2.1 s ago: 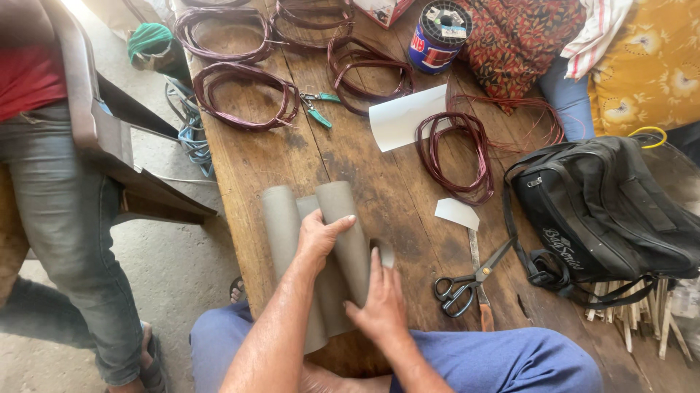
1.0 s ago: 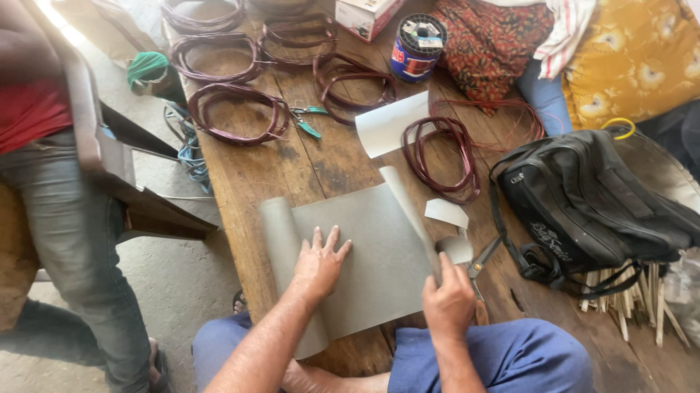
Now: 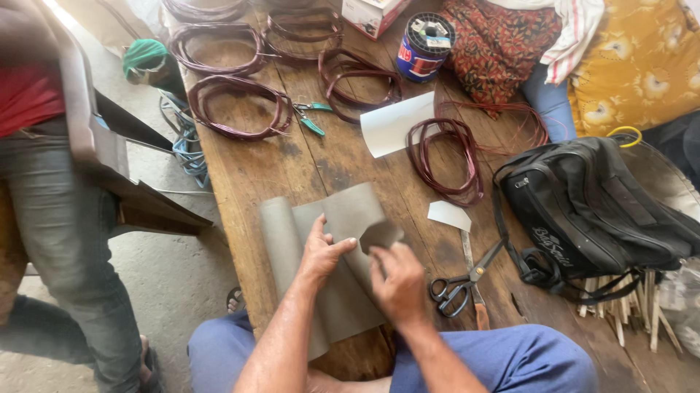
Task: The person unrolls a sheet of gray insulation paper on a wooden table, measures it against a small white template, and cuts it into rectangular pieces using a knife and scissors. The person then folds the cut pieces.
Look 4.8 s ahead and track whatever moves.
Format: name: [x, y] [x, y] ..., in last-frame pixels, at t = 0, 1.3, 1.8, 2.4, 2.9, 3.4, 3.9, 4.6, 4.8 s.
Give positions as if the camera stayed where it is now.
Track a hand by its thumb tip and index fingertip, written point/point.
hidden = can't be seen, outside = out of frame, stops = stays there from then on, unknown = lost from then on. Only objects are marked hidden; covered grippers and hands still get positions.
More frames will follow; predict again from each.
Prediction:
small gray paper piece: [381, 235] [349, 214] [353, 212] [352, 210] [349, 208] [345, 209] [345, 210] [348, 210] [351, 210]
left hand: [355, 240]/[328, 211] [338, 217]/[335, 210] [342, 213]/[320, 199] [349, 218]/[326, 200] [344, 214]/[322, 199] [331, 210]/[325, 203] [335, 214]/[328, 208] [334, 214]/[332, 211] [336, 213]/[333, 213]
right hand: [370, 260]/[375, 248] [365, 227]/[352, 201] [362, 220]/[372, 194] [366, 208]/[367, 194] [360, 202]/[368, 193] [357, 199]/[368, 196] [355, 200]/[371, 188] [363, 212]/[368, 201] [364, 219]/[371, 203]

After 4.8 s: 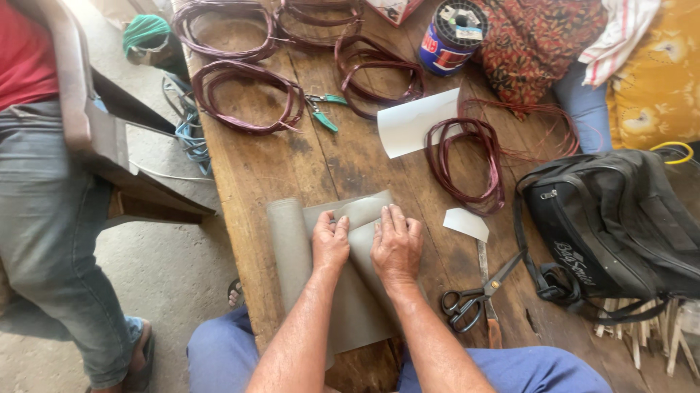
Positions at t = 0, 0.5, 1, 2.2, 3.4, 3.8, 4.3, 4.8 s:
small gray paper piece: [362, 214] [368, 208] [369, 207] [370, 208] [346, 153] [351, 145] stops
left hand: [346, 217]/[342, 216] [352, 208]/[342, 202] [354, 208]/[345, 199] [357, 209]/[348, 204] [358, 226]/[347, 190] [367, 254]/[360, 220] stops
right hand: [376, 227]/[384, 209] [379, 228]/[392, 209] [380, 230]/[394, 210] [384, 229]/[396, 211] [385, 229]/[397, 204] stops

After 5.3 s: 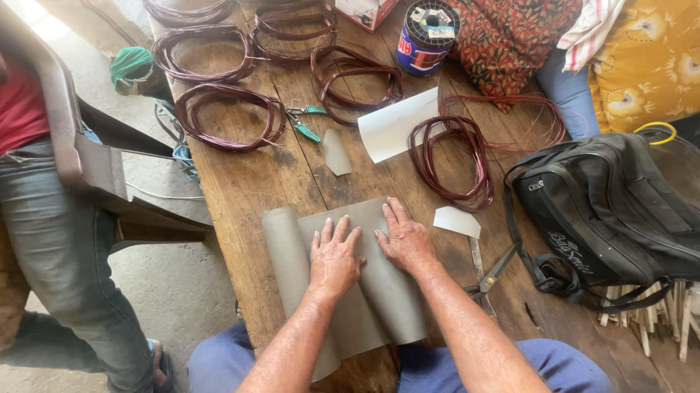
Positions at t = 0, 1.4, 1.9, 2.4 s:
right hand: [379, 233]/[388, 205] [382, 281]/[394, 251] [388, 361]/[405, 321] [384, 389]/[408, 372]

